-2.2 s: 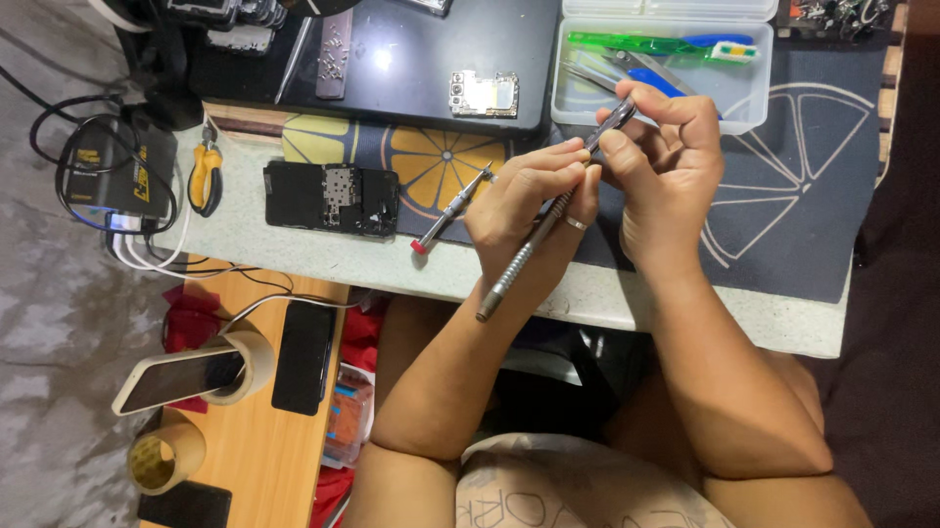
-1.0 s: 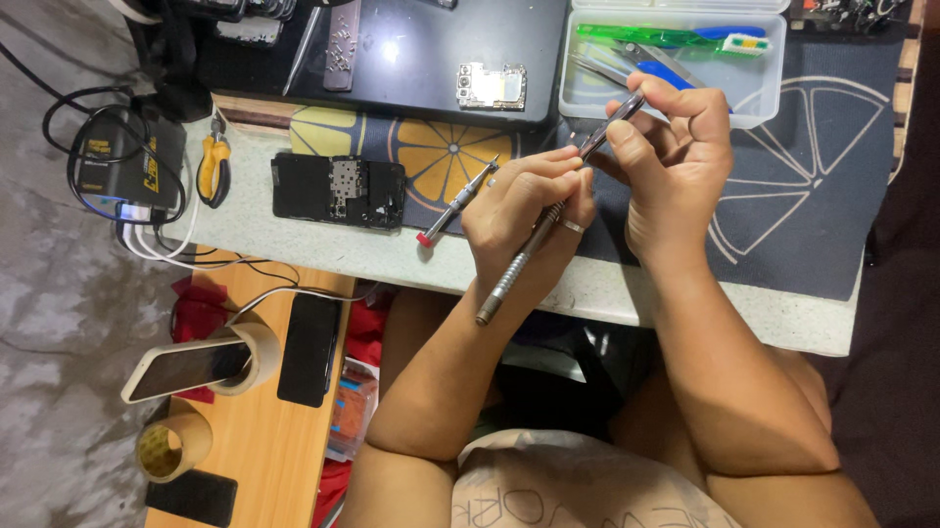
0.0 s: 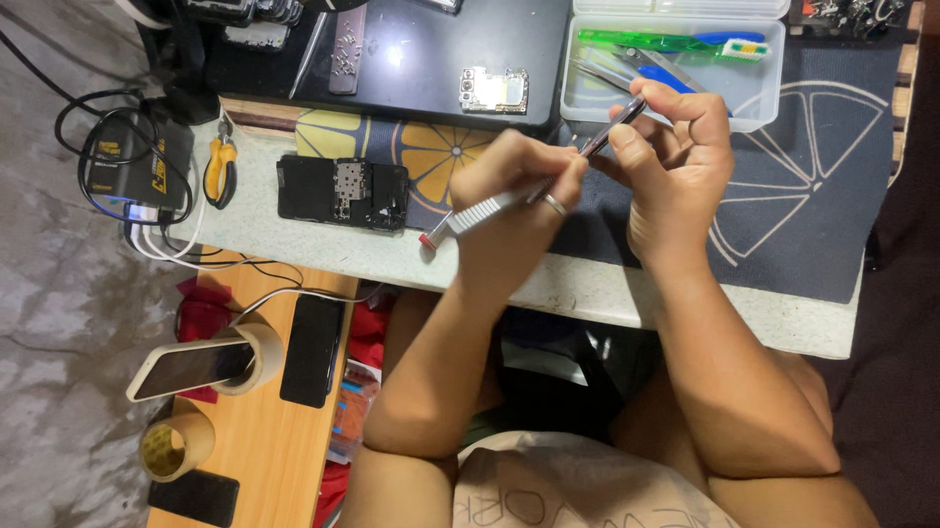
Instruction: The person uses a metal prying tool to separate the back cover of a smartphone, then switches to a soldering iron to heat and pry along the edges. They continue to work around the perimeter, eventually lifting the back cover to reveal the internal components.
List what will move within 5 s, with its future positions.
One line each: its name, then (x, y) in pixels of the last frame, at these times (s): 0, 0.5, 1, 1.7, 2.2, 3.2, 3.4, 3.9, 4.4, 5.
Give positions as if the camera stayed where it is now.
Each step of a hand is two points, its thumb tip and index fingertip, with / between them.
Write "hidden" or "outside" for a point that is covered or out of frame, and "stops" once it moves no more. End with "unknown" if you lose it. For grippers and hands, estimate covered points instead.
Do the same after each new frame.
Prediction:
silver craft knife with ribbed handle: (499, 202) (529, 241) (553, 178) (664, 167) (697, 155) (760, 174) (754, 176) (756, 181) (752, 180) (745, 185)
thin black smartphone body: (605, 133) (604, 133) (614, 175) (639, 211) (633, 212) (574, 218) (568, 214) stops
red-capped precision screwdriver: (439, 229) (439, 229) (439, 229) (439, 229) (439, 229) (409, 127) (414, 73) (432, 47) (450, 22) (463, 25)
left hand: (582, 161)/(564, 159) (588, 171)/(568, 173) (616, 184)/(575, 141) (654, 202)/(658, 145) (633, 209)/(622, 187) (405, 141)/(410, 100) (421, 73)/(412, 70) (485, 20)/(490, 20) (518, 18)/(524, 3) unknown
right hand: (620, 130)/(655, 100) (619, 131)/(654, 111) (656, 166)/(680, 146) (673, 216)/(695, 174) (642, 191)/(658, 189) (649, 194)/(666, 189) (645, 193)/(663, 186) (645, 196)/(662, 187) (642, 195)/(659, 182) (639, 199)/(654, 187)

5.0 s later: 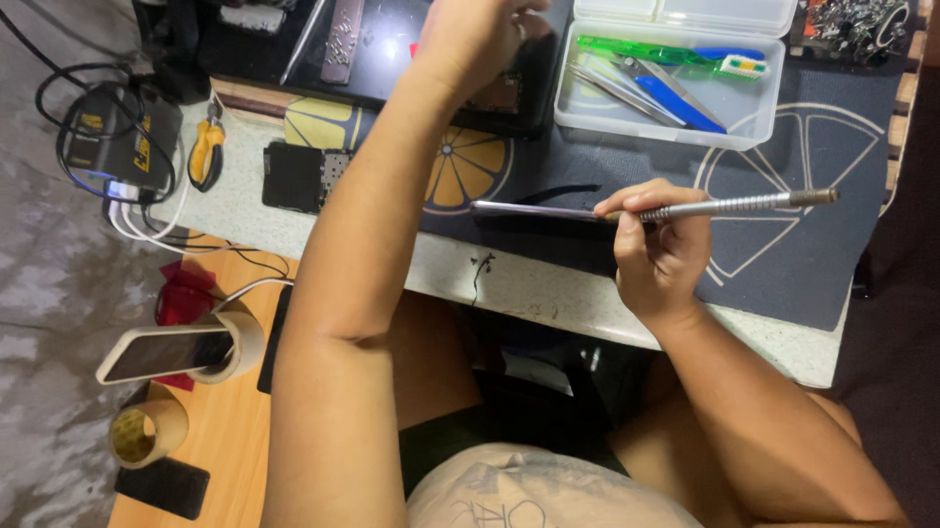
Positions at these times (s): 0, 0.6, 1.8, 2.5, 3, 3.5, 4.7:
silver craft knife with ribbed handle: (731, 205) (719, 238) (713, 232) stops
green toothbrush: (670, 56) (670, 56) hidden (686, 68) (668, 69) hidden (738, 70)

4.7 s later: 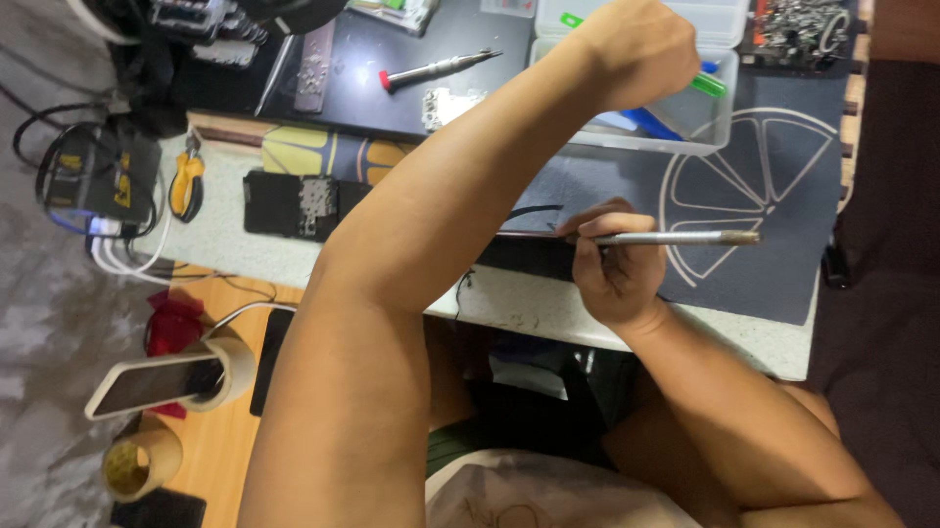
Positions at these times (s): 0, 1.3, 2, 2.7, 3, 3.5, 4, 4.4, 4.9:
silver craft knife with ribbed handle: (670, 238) (672, 239) (672, 240) (686, 247) (697, 247) (696, 233) (677, 262) (662, 269) (661, 282)
green toothbrush: (699, 79) (643, 73) stops
pale blue tweezers: (611, 122) (611, 122) (632, 66) (632, 90) stops
right hand: (584, 230)/(594, 224) (584, 231)/(596, 226) (583, 232)/(594, 227) (593, 237)/(609, 231) (606, 233)/(625, 229) (610, 228)/(628, 224) (594, 240)/(610, 237) (581, 242)/(601, 237) (574, 249)/(594, 242)

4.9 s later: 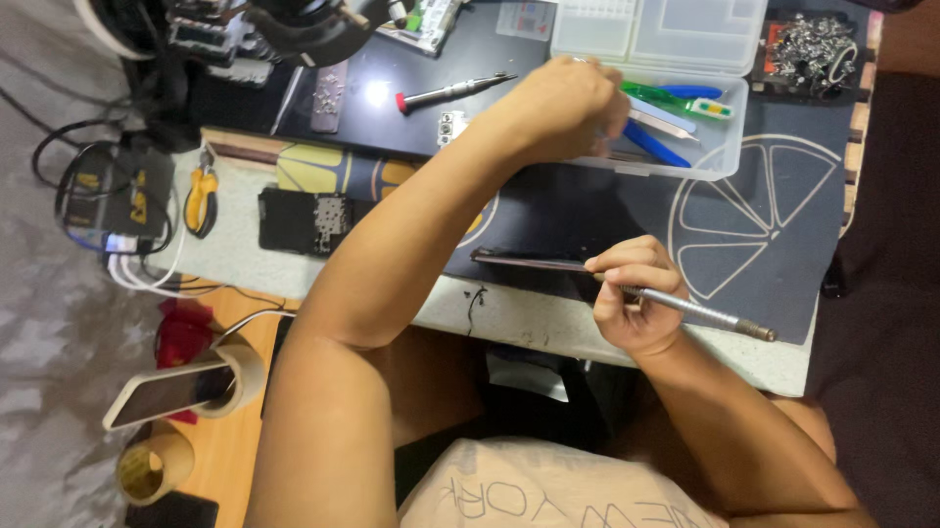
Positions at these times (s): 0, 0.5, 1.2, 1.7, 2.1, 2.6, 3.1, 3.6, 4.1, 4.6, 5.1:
silver craft knife with ribbed handle: (690, 309) (692, 313) (693, 310) (686, 309) (685, 310) (685, 299) (694, 242) (663, 214) (667, 196) (672, 207) (673, 218)
flat metal prying spudger: hidden hidden hidden (597, 67) (604, 46) (587, 49) (454, 241) (482, 278) (482, 266) (488, 275) (493, 277)
left hand: (596, 153)/(606, 133) (596, 126)/(596, 119) (587, 101)/(591, 96) (566, 88)/(586, 88) (595, 50)/(625, 11) (592, 46)/(596, 11) (501, 249)/(471, 225) (506, 271)/(476, 270) (510, 256)/(466, 257) (514, 265)/(477, 271) (519, 269)/(486, 275)
right hand: (599, 274)/(621, 268) (600, 272)/(618, 270) (602, 275)/(616, 272) (596, 273)/(614, 272) (595, 277)/(610, 275) (598, 274)/(611, 267) (607, 254)/(617, 234) (579, 241)/(588, 223) (585, 224)/(595, 191) (589, 231)/(605, 193) (589, 238)/(603, 203)

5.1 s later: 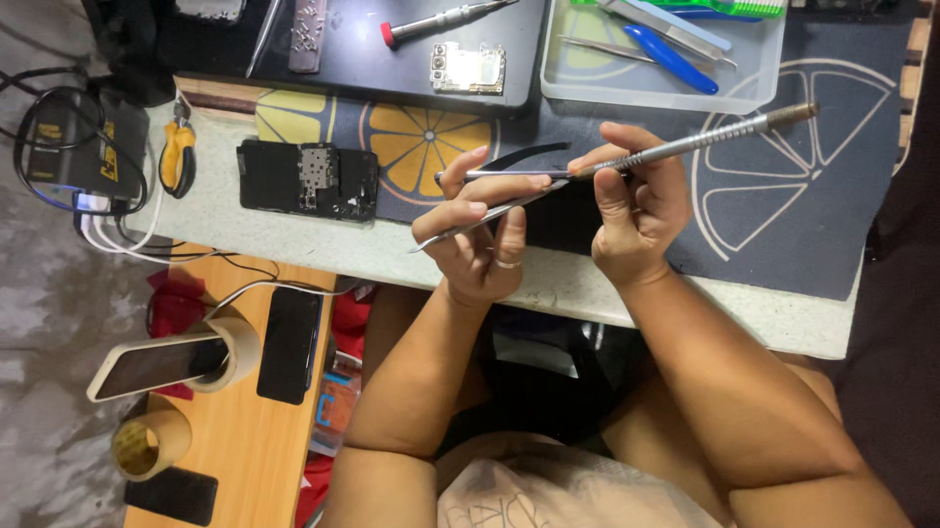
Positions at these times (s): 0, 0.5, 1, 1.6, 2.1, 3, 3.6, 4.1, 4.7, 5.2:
silver craft knife with ribbed handle: (696, 142) (695, 145) (686, 137) (690, 140) (695, 134) (696, 127) (714, 129) (707, 134) stops
flat metal prying spudger: (489, 214) (498, 165) (486, 175) (491, 166) (486, 166) (486, 166) (471, 166) stops
left hand: (519, 206)/(480, 209) (524, 182)/(493, 142) (518, 181)/(482, 154) (521, 176)/(491, 149) (517, 176)/(483, 145) (520, 172)/(488, 143) (499, 170)/(457, 151) (499, 167)/(459, 147) (503, 167)/(462, 152) (499, 170)/(461, 155)
right hand: (598, 171)/(616, 131) (598, 173)/(616, 135) (593, 162)/(609, 126) (592, 167)/(608, 131) (596, 164)/(612, 131) (597, 160)/(611, 148) (601, 160)/(621, 154) (602, 159)/(622, 151) (604, 158)/(620, 144) (607, 157)/(616, 151)

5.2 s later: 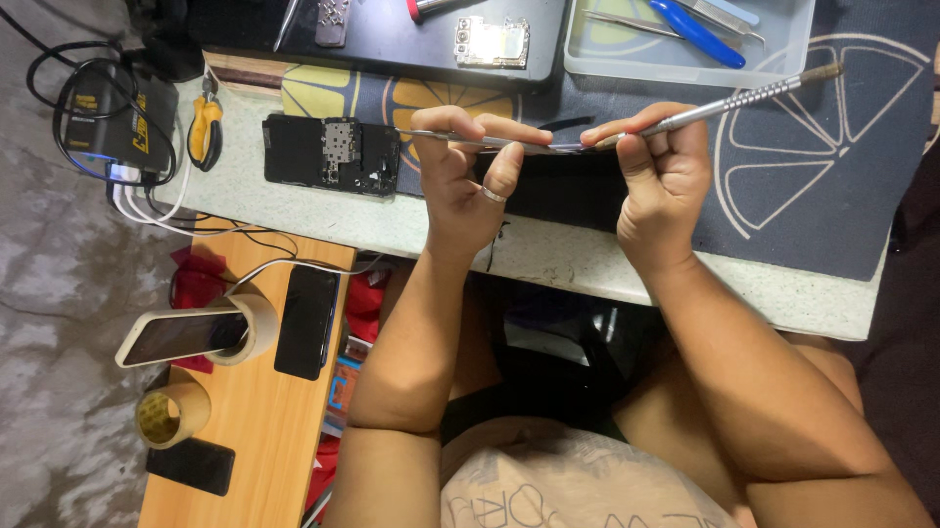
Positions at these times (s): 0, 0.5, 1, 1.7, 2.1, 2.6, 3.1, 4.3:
silver craft knife with ribbed handle: (726, 104) (726, 104) (721, 121) (717, 132) (711, 133) (737, 128) (779, 122) (742, 162)
thin black smartphone body: (564, 173) (565, 173) (569, 176) (575, 175) (572, 177) (575, 176) (592, 172) (580, 159)
flat metal prying spudger: (489, 142) (487, 144) (485, 151) (490, 161) (489, 162) (492, 141) (498, 140) (500, 135)
left hand: (515, 145)/(476, 129) (515, 148)/(474, 133) (509, 150)/(470, 137) (518, 159)/(473, 153) (518, 160)/(473, 154) (515, 145)/(472, 132) (523, 144)/(482, 129) (527, 139)/(488, 123)
right hand: (625, 134)/(634, 128) (628, 131)/(637, 127) (620, 139)/(642, 125) (629, 145)/(656, 134) (629, 143)/(652, 134) (655, 125)/(677, 122) (651, 134)/(692, 126) (622, 145)/(652, 143)

